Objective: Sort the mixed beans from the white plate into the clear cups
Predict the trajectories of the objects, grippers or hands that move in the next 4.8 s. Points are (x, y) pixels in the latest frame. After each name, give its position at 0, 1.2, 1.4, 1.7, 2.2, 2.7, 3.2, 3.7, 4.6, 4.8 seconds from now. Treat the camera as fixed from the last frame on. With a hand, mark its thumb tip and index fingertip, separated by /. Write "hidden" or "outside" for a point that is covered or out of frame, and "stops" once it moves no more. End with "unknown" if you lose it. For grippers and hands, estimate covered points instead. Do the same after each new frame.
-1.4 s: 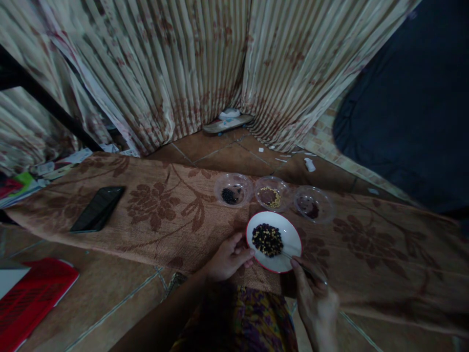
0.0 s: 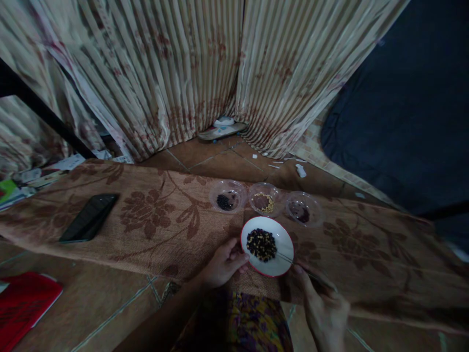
metal tweezers: (299, 266) (292, 268) (295, 269) (295, 268) (299, 262) (294, 254) (294, 256) (293, 256) (295, 258) (297, 260)
right hand: (297, 268)/(298, 266) (284, 264)/(283, 264) (286, 265)/(285, 265) (286, 264)/(287, 264) (292, 261)/(292, 259) (289, 254)/(288, 250) (289, 258)/(287, 252) (287, 258)/(285, 251) (290, 260)/(289, 255) (293, 261)/(292, 256)

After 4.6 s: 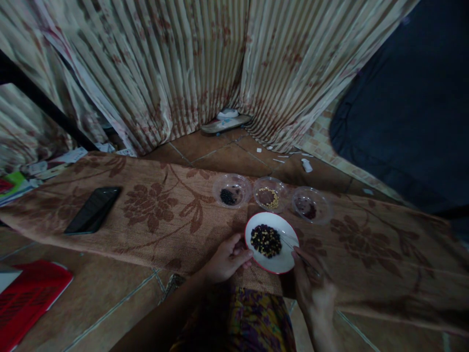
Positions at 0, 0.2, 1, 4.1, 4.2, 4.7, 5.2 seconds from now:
metal tweezers: (300, 255) (303, 257) (302, 257) (289, 243) (281, 243) (285, 251) (307, 247)
left hand: (255, 252)/(253, 244) (255, 252)/(253, 244) (254, 252)/(253, 244) (200, 273)/(197, 255) (211, 282)/(208, 273) (202, 251)/(207, 248) (201, 245)/(204, 244)
right hand: (296, 257)/(294, 251) (299, 258)/(297, 253) (297, 258)/(295, 253) (288, 242)/(281, 237) (279, 244)/(272, 242) (280, 248)/(272, 244) (309, 248)/(301, 246)

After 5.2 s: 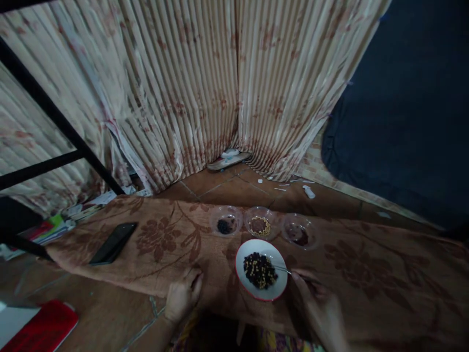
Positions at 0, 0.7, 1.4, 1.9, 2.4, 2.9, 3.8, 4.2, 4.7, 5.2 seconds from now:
metal tweezers: (295, 274) (302, 280) (305, 288) (301, 289) (304, 291) (301, 276) (301, 262) (301, 284) (298, 282) (296, 283)
left hand: (198, 275)/(202, 275) (199, 274)/(201, 276) (230, 275)/(234, 272) (237, 274)/(238, 259) stops
right hand: (294, 273)/(291, 273) (300, 282)/(300, 280) (299, 291)/(297, 290) (294, 289)/(294, 291) (296, 294)/(294, 292) (300, 278)/(302, 281) (295, 259)/(301, 263) (296, 287)/(299, 286) (290, 281)/(291, 284) (290, 282)/(290, 285)

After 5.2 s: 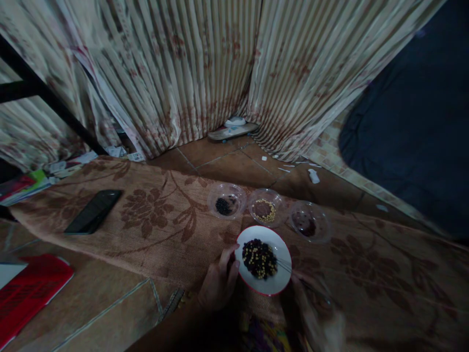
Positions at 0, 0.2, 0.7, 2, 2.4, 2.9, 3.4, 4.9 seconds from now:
metal tweezers: (301, 280) (300, 280) (298, 284) (259, 214) (304, 264) (301, 280) (300, 280) (293, 244)
right hand: (295, 279)/(292, 279) (295, 281)/(290, 279) (293, 285)/(288, 282) (252, 212)/(250, 211) (299, 265)/(300, 263) (294, 281)/(290, 278) (291, 278)/(287, 276) (283, 242)/(282, 240)

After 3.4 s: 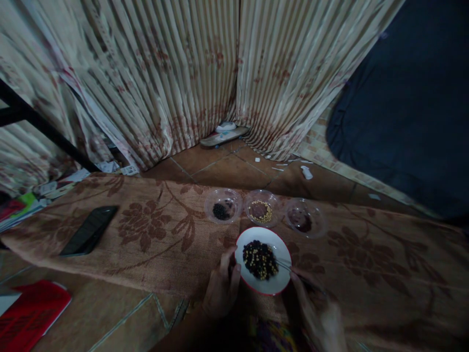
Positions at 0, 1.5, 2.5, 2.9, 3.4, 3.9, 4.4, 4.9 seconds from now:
metal tweezers: (300, 277) (290, 241) (299, 272) (300, 274) (298, 277) (299, 283) (296, 272) (295, 275)
right hand: (292, 275)/(288, 274) (280, 240)/(279, 238) (294, 274)/(290, 272) (297, 277)/(292, 274) (294, 282)/(288, 277) (292, 285)/(288, 279) (289, 276)/(288, 271) (291, 279)/(286, 274)

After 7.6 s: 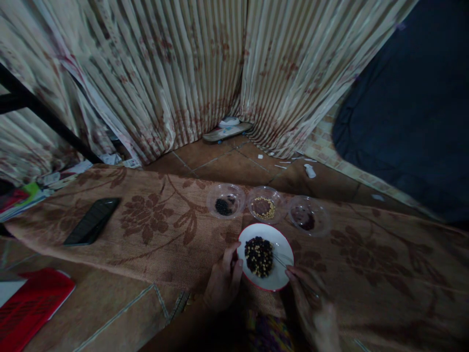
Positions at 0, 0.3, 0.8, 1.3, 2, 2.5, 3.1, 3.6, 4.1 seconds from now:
metal tweezers: (295, 273) (295, 273) (295, 274) (299, 274) (347, 262) (293, 269) (284, 279) (295, 271) (294, 271)
right hand: (290, 278)/(286, 272) (290, 277)/(285, 271) (290, 277)/(286, 272) (295, 278)/(291, 274) (334, 256)/(329, 254) (288, 271)/(284, 266) (278, 280)/(273, 275) (288, 271)/(285, 270) (287, 270)/(284, 269)

